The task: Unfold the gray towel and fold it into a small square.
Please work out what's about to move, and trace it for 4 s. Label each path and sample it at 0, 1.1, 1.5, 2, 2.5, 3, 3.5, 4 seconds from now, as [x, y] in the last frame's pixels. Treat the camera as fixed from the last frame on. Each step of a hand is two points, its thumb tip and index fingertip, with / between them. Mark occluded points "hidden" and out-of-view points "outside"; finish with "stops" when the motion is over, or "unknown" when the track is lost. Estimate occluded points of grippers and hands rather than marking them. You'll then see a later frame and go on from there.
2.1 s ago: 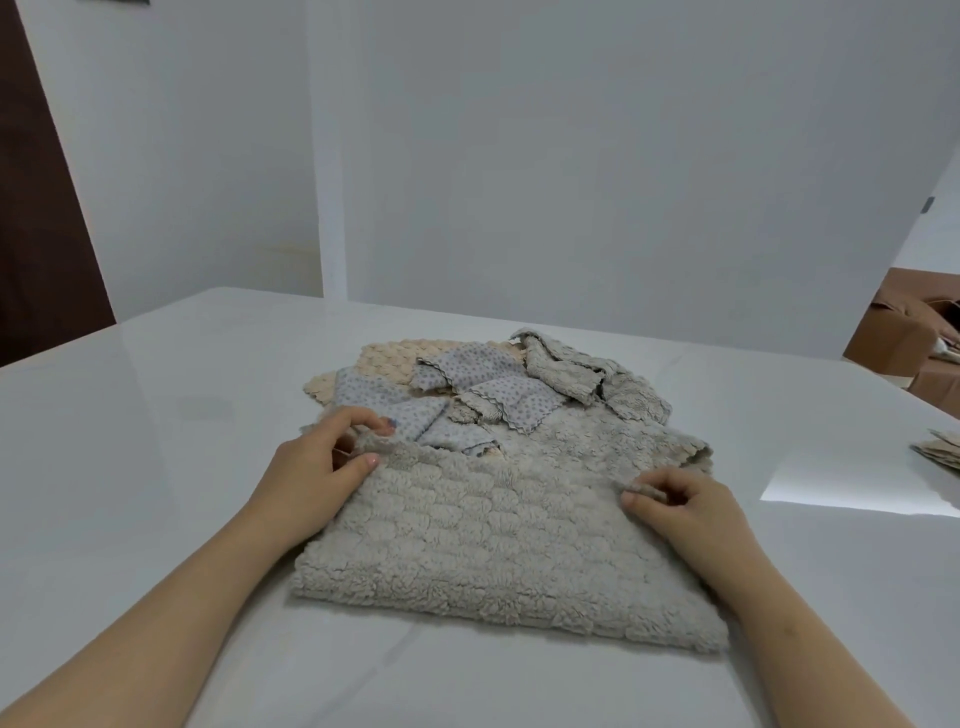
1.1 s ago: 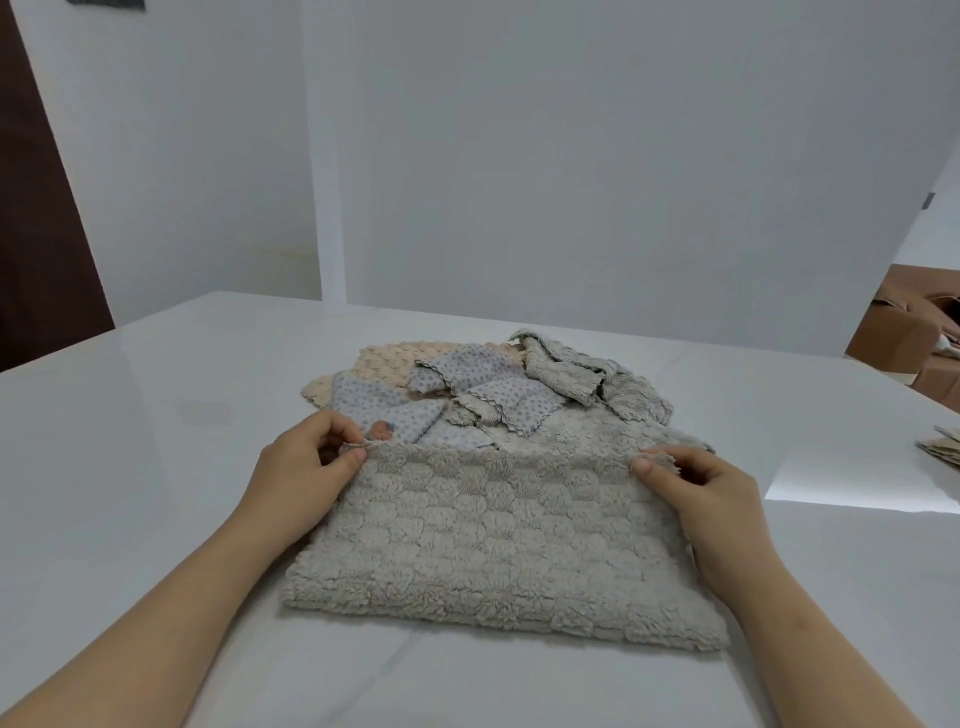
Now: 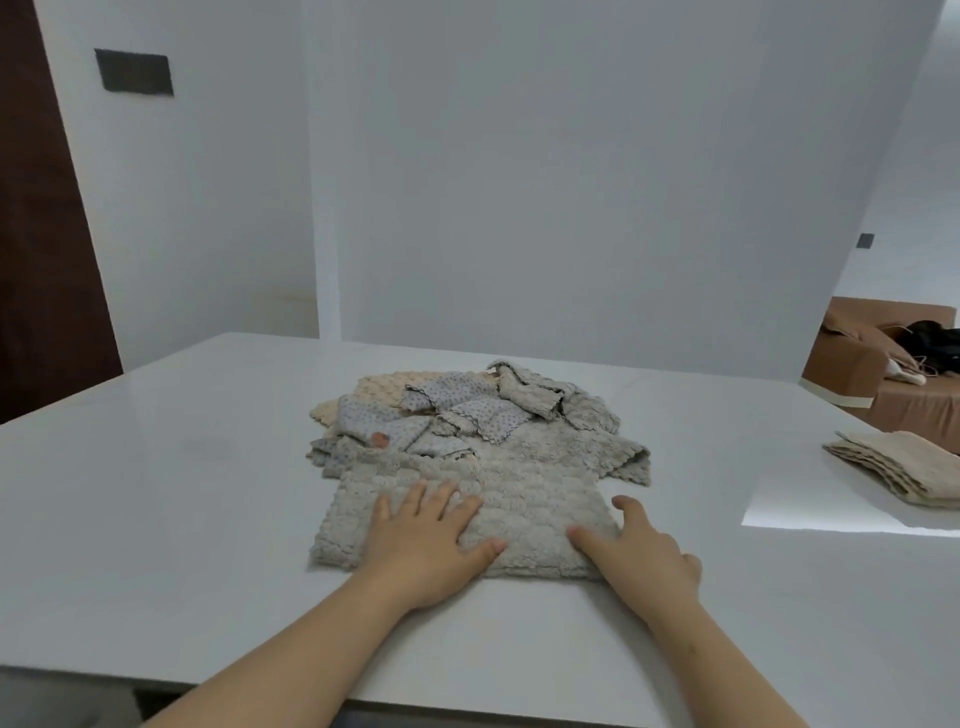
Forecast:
gray textured towel: [480, 518] [381, 516] [368, 519] [376, 511] [390, 520] [402, 515] [562, 454] [664, 400]
left hand: [500, 534]/[480, 486] [319, 478]/[337, 471] [351, 462]/[358, 461] [332, 458]/[345, 444] [371, 503]/[370, 472] [401, 522]/[354, 528] [516, 446]/[491, 427] [639, 384]/[621, 381]
right hand: [577, 517]/[609, 489] [398, 452]/[413, 449] [380, 438]/[365, 447] [420, 449]/[394, 446] [400, 502]/[405, 475] [444, 511]/[465, 536] [600, 459]/[606, 463] [700, 413]/[709, 417]

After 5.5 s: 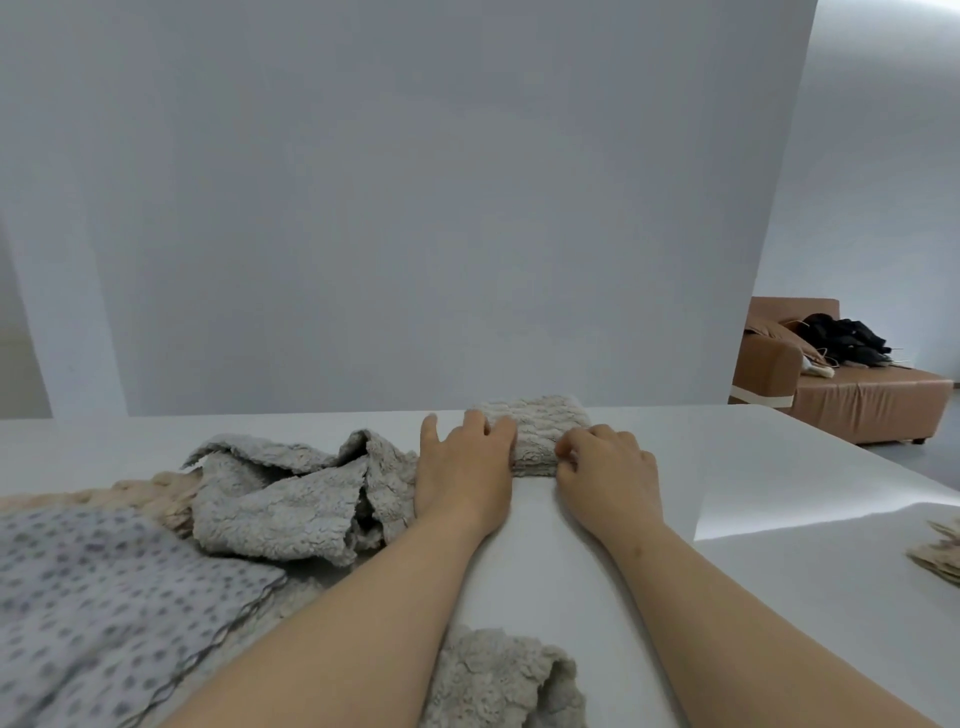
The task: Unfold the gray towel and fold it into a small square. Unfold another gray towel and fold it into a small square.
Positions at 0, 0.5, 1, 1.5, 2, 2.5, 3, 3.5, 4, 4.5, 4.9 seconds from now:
gray textured towel: [487, 675] [487, 675] [487, 675] [487, 675] [487, 675] [327, 687] [265, 705] [246, 694] outside [463, 664] [479, 720]
left hand: [496, 443]/[510, 432] [503, 458]/[507, 432] [438, 539]/[435, 533] outside unknown
right hand: [572, 451]/[557, 439] [565, 467]/[562, 432] [591, 553]/[583, 533] outside unknown

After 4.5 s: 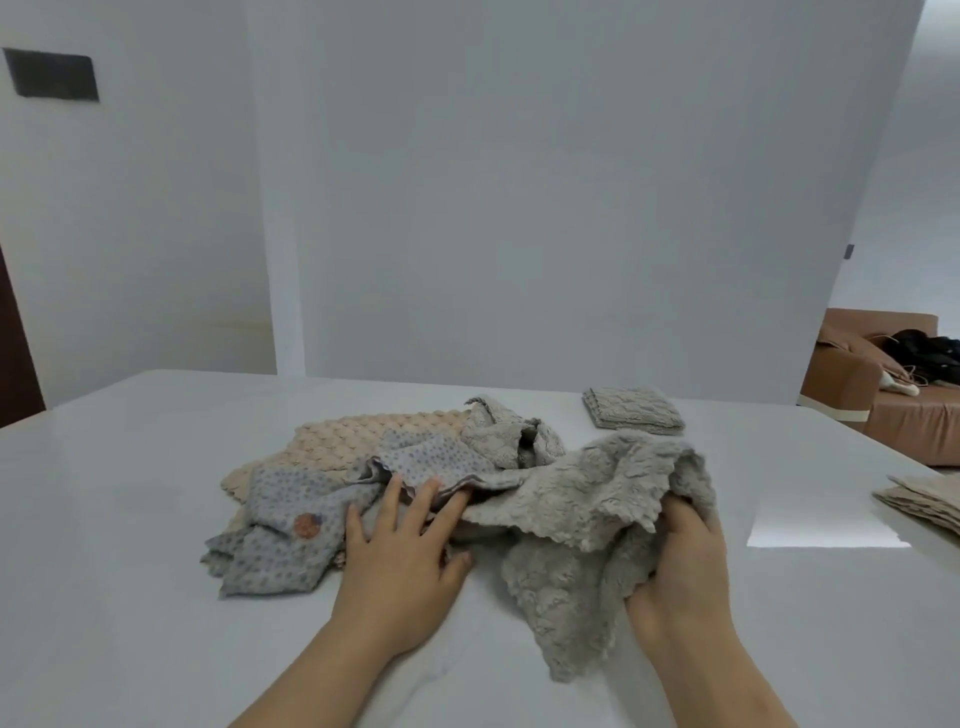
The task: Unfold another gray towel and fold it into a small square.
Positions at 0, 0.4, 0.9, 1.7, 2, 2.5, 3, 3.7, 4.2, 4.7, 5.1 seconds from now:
gray textured towel: [597, 525] [614, 538] [534, 526] [500, 518] [514, 580] [470, 612] [466, 600] [467, 606] [465, 608] [463, 583] [465, 624]
left hand: [472, 542]/[463, 477] [434, 509]/[439, 495] [511, 596]/[510, 502] [382, 461]/[391, 466] [381, 446]/[410, 458] [386, 504]/[375, 478] [352, 490]/[353, 493] [461, 559]/[443, 506] [434, 604]/[426, 617] outside outside
right hand: [635, 477]/[625, 444] [655, 478]/[667, 460] [496, 565]/[474, 519] [532, 527]/[519, 509] [614, 486]/[551, 479] [553, 512]/[547, 507] [574, 525]/[566, 528] [523, 576]/[538, 529] [511, 642]/[529, 635] [530, 690]/[536, 688] [627, 691]/[607, 635]

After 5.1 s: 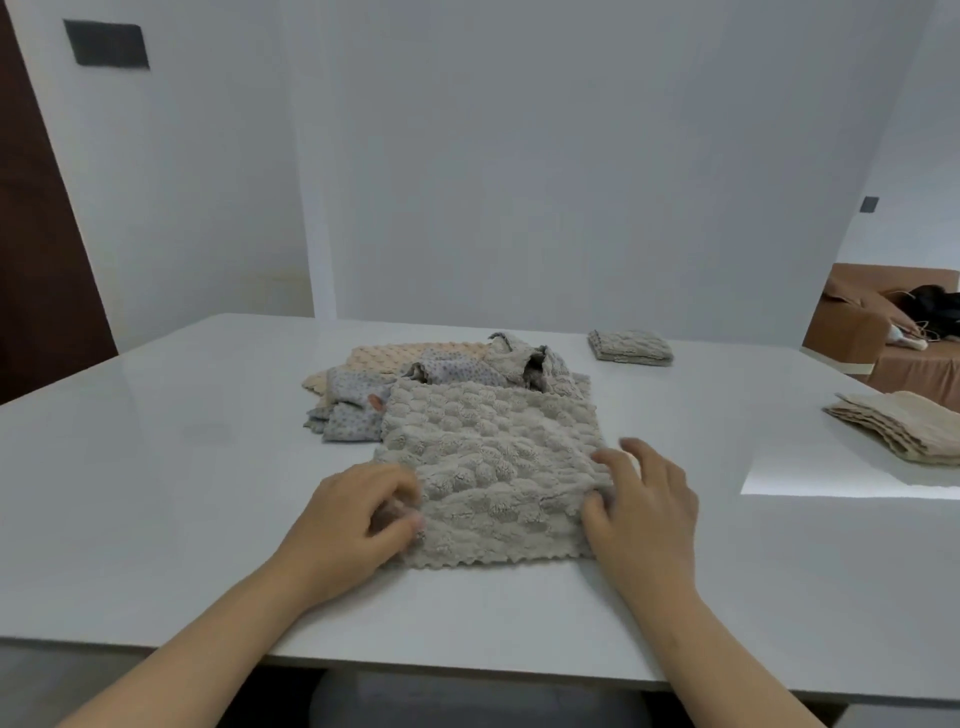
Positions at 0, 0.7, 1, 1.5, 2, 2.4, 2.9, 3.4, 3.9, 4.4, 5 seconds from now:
gray textured towel: [492, 473] [494, 467] [494, 466] [490, 465] [491, 499] [501, 612] [518, 625] [499, 538] [496, 538] [482, 507] [479, 500]
left hand: [424, 518]/[428, 510] [408, 542]/[422, 530] [440, 566]/[427, 512] [374, 485]/[379, 481] [361, 496]/[367, 504] [349, 543]/[353, 558] [362, 498]/[366, 516] [378, 450]/[370, 473] [387, 471]/[384, 459] [383, 444]/[382, 443] [370, 430]/[363, 442]
right hand: [597, 487]/[587, 464] [565, 558]/[546, 530] [578, 521]/[568, 502] [621, 506]/[612, 506] [636, 524]/[625, 536] [677, 580]/[679, 626] [689, 552]/[718, 609] [621, 464]/[634, 499] [600, 488]/[596, 480] [576, 457]/[580, 456] [594, 439]/[593, 442]

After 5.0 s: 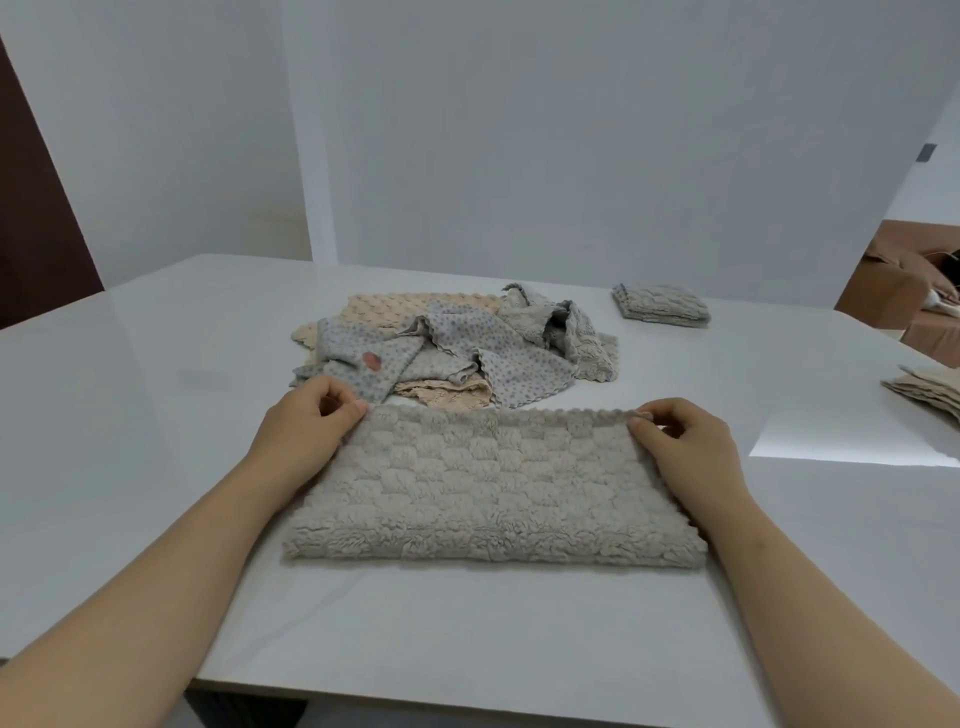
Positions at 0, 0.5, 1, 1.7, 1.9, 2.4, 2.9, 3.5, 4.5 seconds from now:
gray textured towel: [492, 486] [492, 488] [488, 488] [491, 486] [491, 486] [487, 491] [489, 492] [410, 479] [395, 481]
left hand: [364, 395]/[356, 410] [372, 404]/[369, 405] [360, 400]/[359, 411] [320, 383]/[320, 343] [422, 393]/[446, 347] [531, 486]/[496, 430] [434, 484]/[429, 403] [308, 416]/[332, 420] [330, 403]/[331, 380]
right hand: [629, 415]/[629, 419] [620, 427]/[619, 433] [622, 422]/[620, 430] [613, 429]/[645, 393] [611, 456]/[644, 407] [627, 501]/[670, 512] [625, 488]/[665, 507] [449, 383]/[456, 390] [461, 394]/[442, 385]

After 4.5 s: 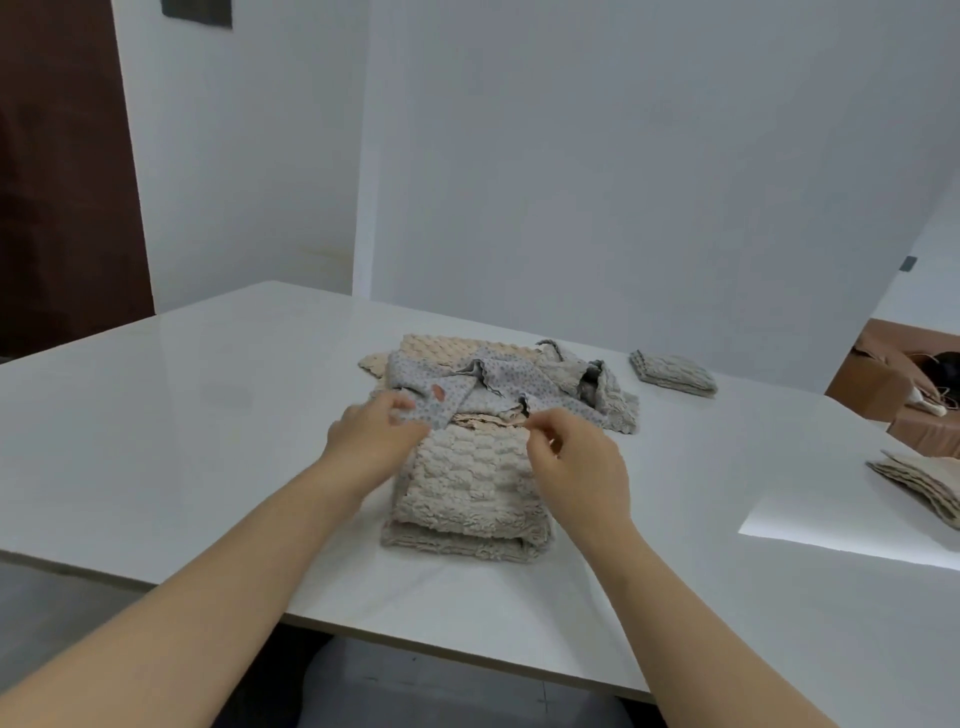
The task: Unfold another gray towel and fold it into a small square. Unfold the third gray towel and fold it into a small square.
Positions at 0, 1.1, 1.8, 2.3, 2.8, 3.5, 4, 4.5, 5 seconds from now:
gray textured towel: [470, 492] [477, 493] [522, 457] [551, 333] [547, 286] [536, 328] stops
left hand: [427, 422]/[422, 404] [461, 487]/[396, 488] [498, 456]/[467, 420] [523, 331]/[530, 331] [531, 278]/[534, 272] [517, 332]/[518, 311] [508, 330]/[510, 335] [514, 336]/[528, 335] [533, 375]/[532, 383]
right hand: [536, 425]/[518, 417] [521, 501]/[546, 528] [569, 443]/[586, 452] [582, 332]/[592, 342] [575, 296]/[581, 297] [558, 330]/[563, 331] [555, 339]/[571, 342] [553, 345]/[556, 345] [616, 398]/[608, 396]

